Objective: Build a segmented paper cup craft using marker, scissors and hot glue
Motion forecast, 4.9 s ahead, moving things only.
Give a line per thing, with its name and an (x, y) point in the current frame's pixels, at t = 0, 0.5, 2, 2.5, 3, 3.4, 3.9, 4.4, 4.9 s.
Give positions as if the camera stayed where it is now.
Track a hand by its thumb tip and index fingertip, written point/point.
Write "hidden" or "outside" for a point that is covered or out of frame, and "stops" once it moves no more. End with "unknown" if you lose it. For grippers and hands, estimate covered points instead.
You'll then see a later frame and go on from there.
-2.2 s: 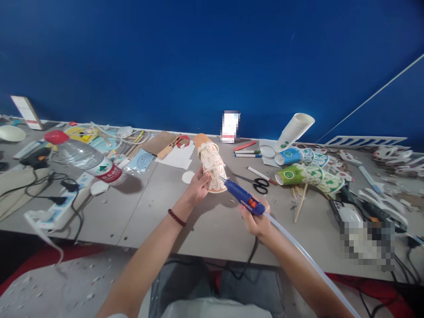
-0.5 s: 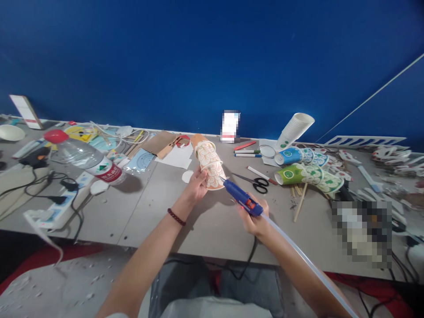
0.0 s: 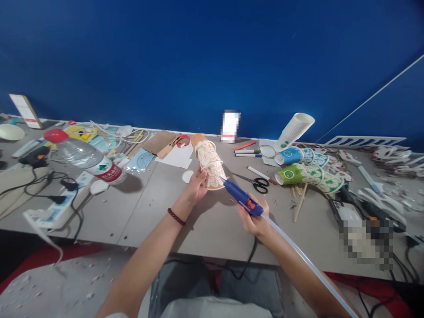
orange segmented paper cup craft: (208, 162) (209, 162) (207, 161) (203, 156) (195, 151) (188, 154) (181, 155) stops
blue hot glue gun: (245, 199) (244, 198) (243, 198) (241, 197) (247, 189) (255, 181) (257, 189) (246, 199) (235, 208)
left hand: (206, 170)/(210, 159) (207, 169)/(210, 158) (205, 169)/(208, 158) (208, 170)/(205, 154) (200, 166)/(197, 150) (181, 155)/(191, 150) (166, 155)/(185, 150) (167, 154)/(182, 149) (177, 154)/(183, 149)
right hand: (240, 204)/(241, 208) (240, 205)/(244, 212) (239, 204)/(241, 210) (237, 205)/(239, 208) (242, 197)/(241, 202) (258, 182)/(248, 189) (250, 195)/(254, 202) unknown

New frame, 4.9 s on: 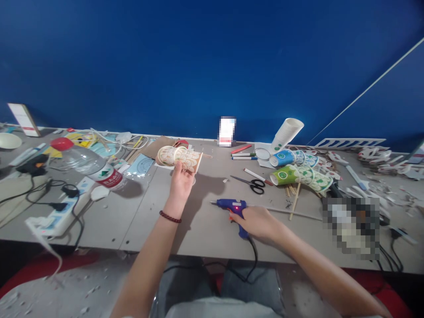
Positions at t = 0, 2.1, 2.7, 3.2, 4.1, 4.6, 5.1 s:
orange segmented paper cup craft: (179, 157) hidden (187, 159) (189, 159) (199, 156) stops
small paper piece: (225, 181) hidden (231, 173) (232, 161) (226, 165) (222, 167) (223, 168)
right hand: (231, 212)/(243, 225) (230, 181)/(225, 183) (233, 178)/(230, 178) (232, 165)/(233, 159) (226, 168)/(226, 164) (224, 170)/(224, 167) (226, 169)/(225, 168)

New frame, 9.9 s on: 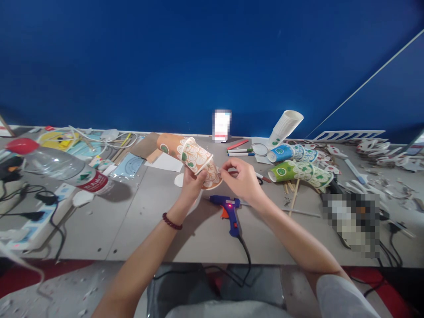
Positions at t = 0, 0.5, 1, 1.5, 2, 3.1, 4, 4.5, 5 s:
left hand: (205, 170)/(199, 155) (198, 167)/(205, 155) (202, 171)/(205, 151) (203, 172)/(205, 153) (205, 173)/(205, 154) (207, 173)/(209, 160) (202, 167)/(204, 157) (198, 163)/(199, 154) (199, 163)/(198, 155)
right hand: (223, 171)/(223, 174) (224, 169)/(222, 169) (221, 173)/(215, 173) (222, 173)/(216, 176) (223, 171)/(218, 176) (226, 170)/(223, 176) (222, 168)/(219, 168) (221, 174)/(210, 158) (221, 175)/(208, 161)

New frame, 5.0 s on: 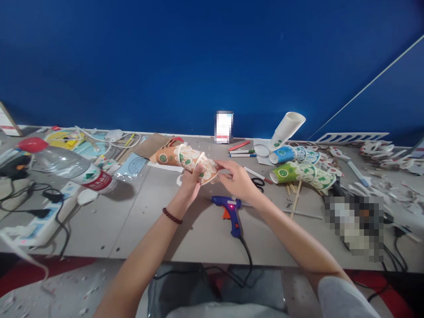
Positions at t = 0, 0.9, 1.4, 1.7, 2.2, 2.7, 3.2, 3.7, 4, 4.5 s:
white marker pen: (256, 174) (252, 172) (251, 171) (246, 159) (234, 157) (232, 157) (230, 161) (236, 155) (265, 151) (241, 167)
left hand: (202, 164)/(200, 155) (197, 162)/(200, 154) (195, 162)/(199, 156) (194, 162)/(197, 155) (195, 162)/(199, 155) (195, 163)/(199, 156) (197, 164)/(200, 156) (199, 164)/(201, 156) (203, 166)/(201, 156) (208, 169)/(203, 154)
right hand: (223, 175)/(210, 162) (241, 162)/(235, 155) (255, 173)/(253, 171) (246, 162)/(246, 161) (235, 157)/(232, 163) (229, 160)/(229, 163) (227, 162)/(225, 164) (230, 156)/(230, 157) (246, 147)/(250, 149) (227, 164)/(228, 162)

